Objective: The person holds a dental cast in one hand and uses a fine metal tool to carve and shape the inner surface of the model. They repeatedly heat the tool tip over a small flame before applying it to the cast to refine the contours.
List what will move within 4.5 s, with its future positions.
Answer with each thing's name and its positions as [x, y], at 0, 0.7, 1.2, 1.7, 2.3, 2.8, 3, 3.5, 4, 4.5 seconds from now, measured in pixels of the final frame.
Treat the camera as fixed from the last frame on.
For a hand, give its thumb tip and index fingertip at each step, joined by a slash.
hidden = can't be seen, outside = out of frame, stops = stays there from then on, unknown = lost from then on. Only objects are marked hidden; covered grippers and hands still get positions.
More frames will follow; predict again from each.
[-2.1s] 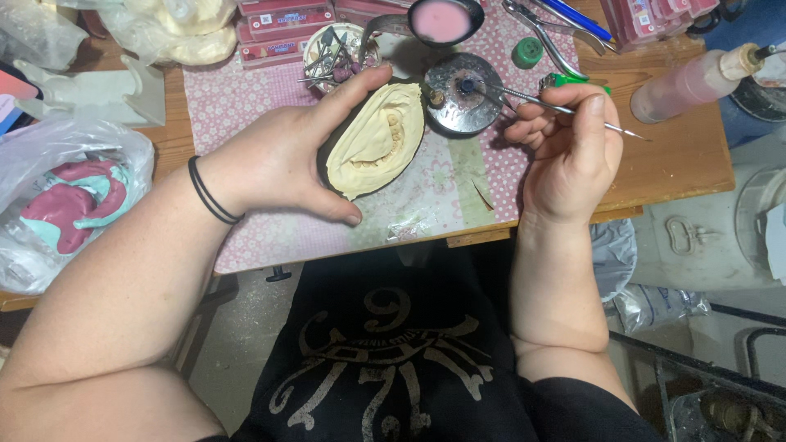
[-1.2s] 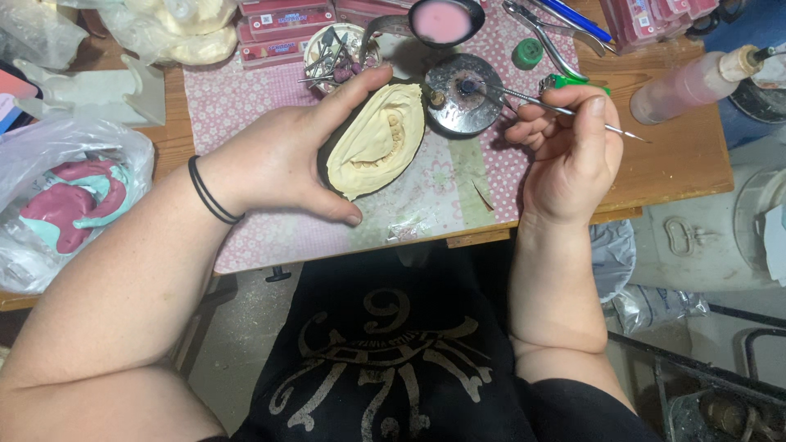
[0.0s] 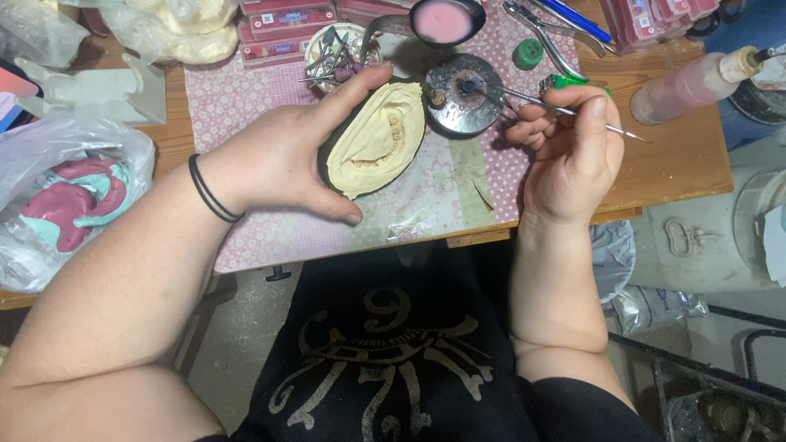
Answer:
double-ended metal carving tool: [559, 109] [561, 110] [561, 111] [561, 111] [560, 110] [561, 113] [555, 141] [468, 188] stops
right hand: [600, 98]/[556, 100] [601, 101]/[557, 100] [601, 100]/[557, 99] [600, 100]/[556, 99] [600, 99]/[556, 100] [602, 102]/[555, 99] [593, 133]/[551, 127] [485, 189]/[464, 184] [480, 189]/[461, 184] [474, 192]/[457, 191]

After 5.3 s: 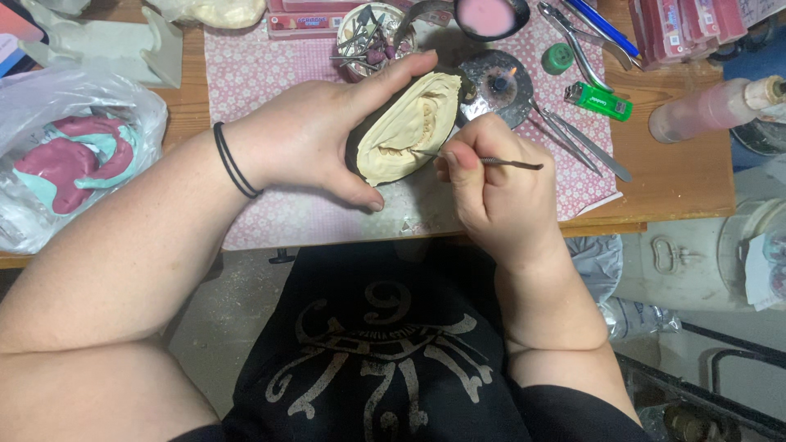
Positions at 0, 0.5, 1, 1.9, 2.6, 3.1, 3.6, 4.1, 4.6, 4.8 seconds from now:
double-ended metal carving tool: [474, 158] [483, 159] [489, 153] [499, 169] [520, 188] [588, 125] stops
left hand: [372, 208]/[429, 56] [369, 208]/[430, 57] [370, 207]/[429, 57] [370, 209]/[431, 62] [365, 213]/[429, 66] [358, 220]/[420, 61] [357, 210]/[411, 45] [369, 212]/[414, 54] [360, 213]/[412, 52] [356, 200]/[410, 50]
right hand: [457, 148]/[451, 167] [455, 145]/[448, 180] [472, 142]/[447, 149] [487, 154]/[455, 156] [524, 184]/[481, 182] [610, 115]/[575, 112] [618, 122]/[575, 107] stops

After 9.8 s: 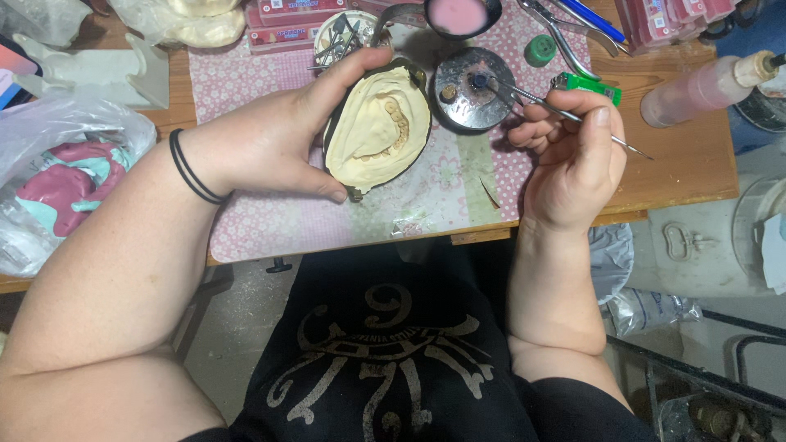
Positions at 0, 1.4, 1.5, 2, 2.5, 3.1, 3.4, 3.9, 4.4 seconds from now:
double-ended metal carving tool: [565, 114] [566, 114] [565, 114] [566, 114] [566, 115] [471, 189] [467, 190] [456, 205] [448, 186]
right hand: [599, 111]/[559, 100] [598, 111]/[559, 101] [600, 109]/[559, 101] [600, 109]/[558, 99] [601, 110]/[559, 100] [489, 194]/[465, 185] [482, 194]/[459, 185] [459, 205]/[441, 196] [434, 177]/[423, 186]

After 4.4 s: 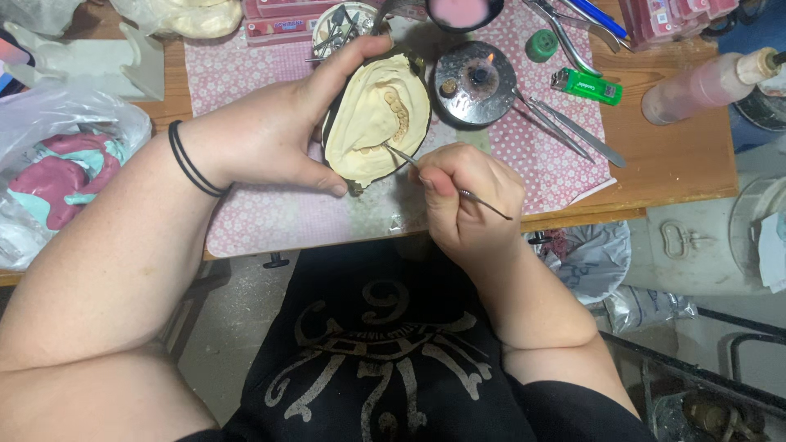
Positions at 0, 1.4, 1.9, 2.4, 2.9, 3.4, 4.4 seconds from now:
double-ended metal carving tool: [448, 182] [472, 150] [475, 168] [488, 167] [488, 170] [483, 142] [499, 162]
right hand: [434, 171]/[423, 181] [460, 138]/[435, 140] [468, 155]/[435, 149] [498, 158]/[458, 160] [493, 162]/[459, 158] [488, 129]/[455, 135] [497, 148]/[469, 157]

